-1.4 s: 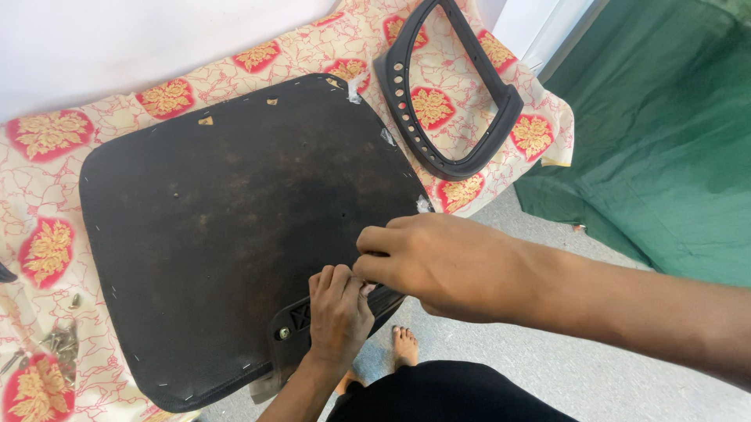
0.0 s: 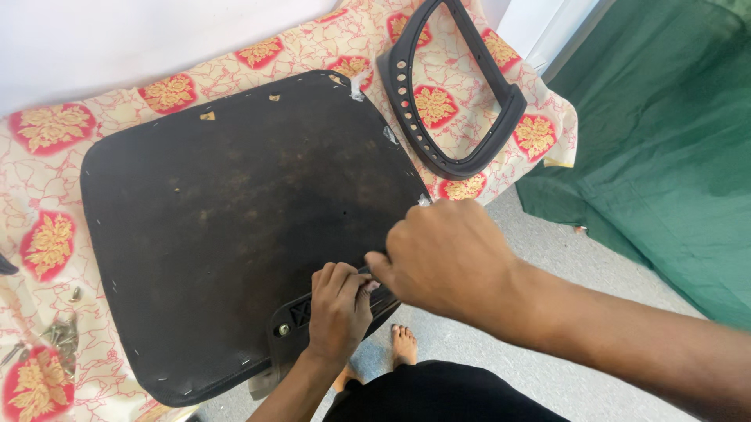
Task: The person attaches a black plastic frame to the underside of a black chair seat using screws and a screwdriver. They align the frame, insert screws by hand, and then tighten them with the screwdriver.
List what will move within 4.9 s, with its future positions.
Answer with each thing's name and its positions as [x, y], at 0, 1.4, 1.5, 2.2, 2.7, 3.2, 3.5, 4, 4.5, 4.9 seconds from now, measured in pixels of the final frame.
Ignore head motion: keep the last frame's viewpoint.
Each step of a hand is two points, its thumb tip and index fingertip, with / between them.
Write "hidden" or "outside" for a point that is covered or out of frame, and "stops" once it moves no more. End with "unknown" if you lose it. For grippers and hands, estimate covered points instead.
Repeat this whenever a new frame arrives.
black-handled screwdriver: [368, 273] [480, 221] [482, 221] [519, 218] [500, 221] [482, 216] [460, 214] [460, 216] [454, 220] [451, 225]
left hand: [370, 281]/[370, 280] [356, 283]/[352, 280] [356, 282]/[355, 284] [409, 269]/[403, 255] [430, 248]/[426, 240] [432, 249]/[426, 238] [431, 250]/[425, 247] [433, 251]/[426, 242] [420, 247]/[422, 246] [434, 253]/[425, 249]
right hand: [373, 266]/[421, 263] [478, 233]/[480, 205] [478, 234]/[481, 205] [517, 229]/[519, 199] [502, 234]/[506, 203] [476, 219]/[489, 194] [447, 215]/[468, 208] [462, 234]/[470, 202] [435, 228]/[443, 189] [445, 235]/[465, 217]

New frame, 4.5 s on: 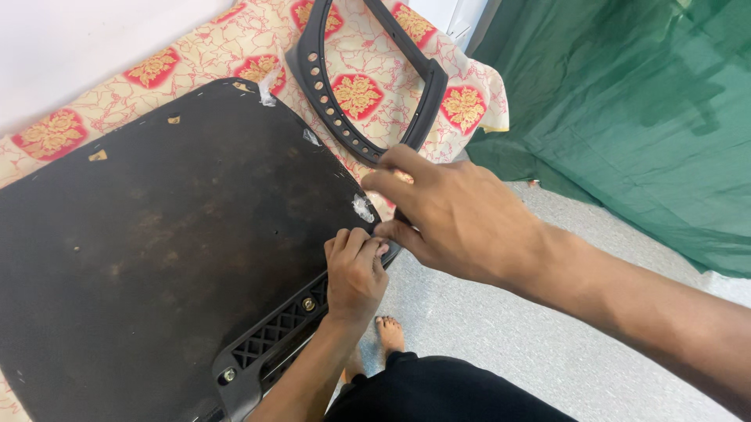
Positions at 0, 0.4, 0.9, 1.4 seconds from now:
left hand: [380, 245]/[382, 243] [395, 248]/[385, 246] [383, 245]/[383, 242] [392, 244]/[381, 249]
right hand: [379, 232]/[381, 188] [395, 234]/[413, 211] [417, 241]/[391, 213] [394, 233]/[447, 218]

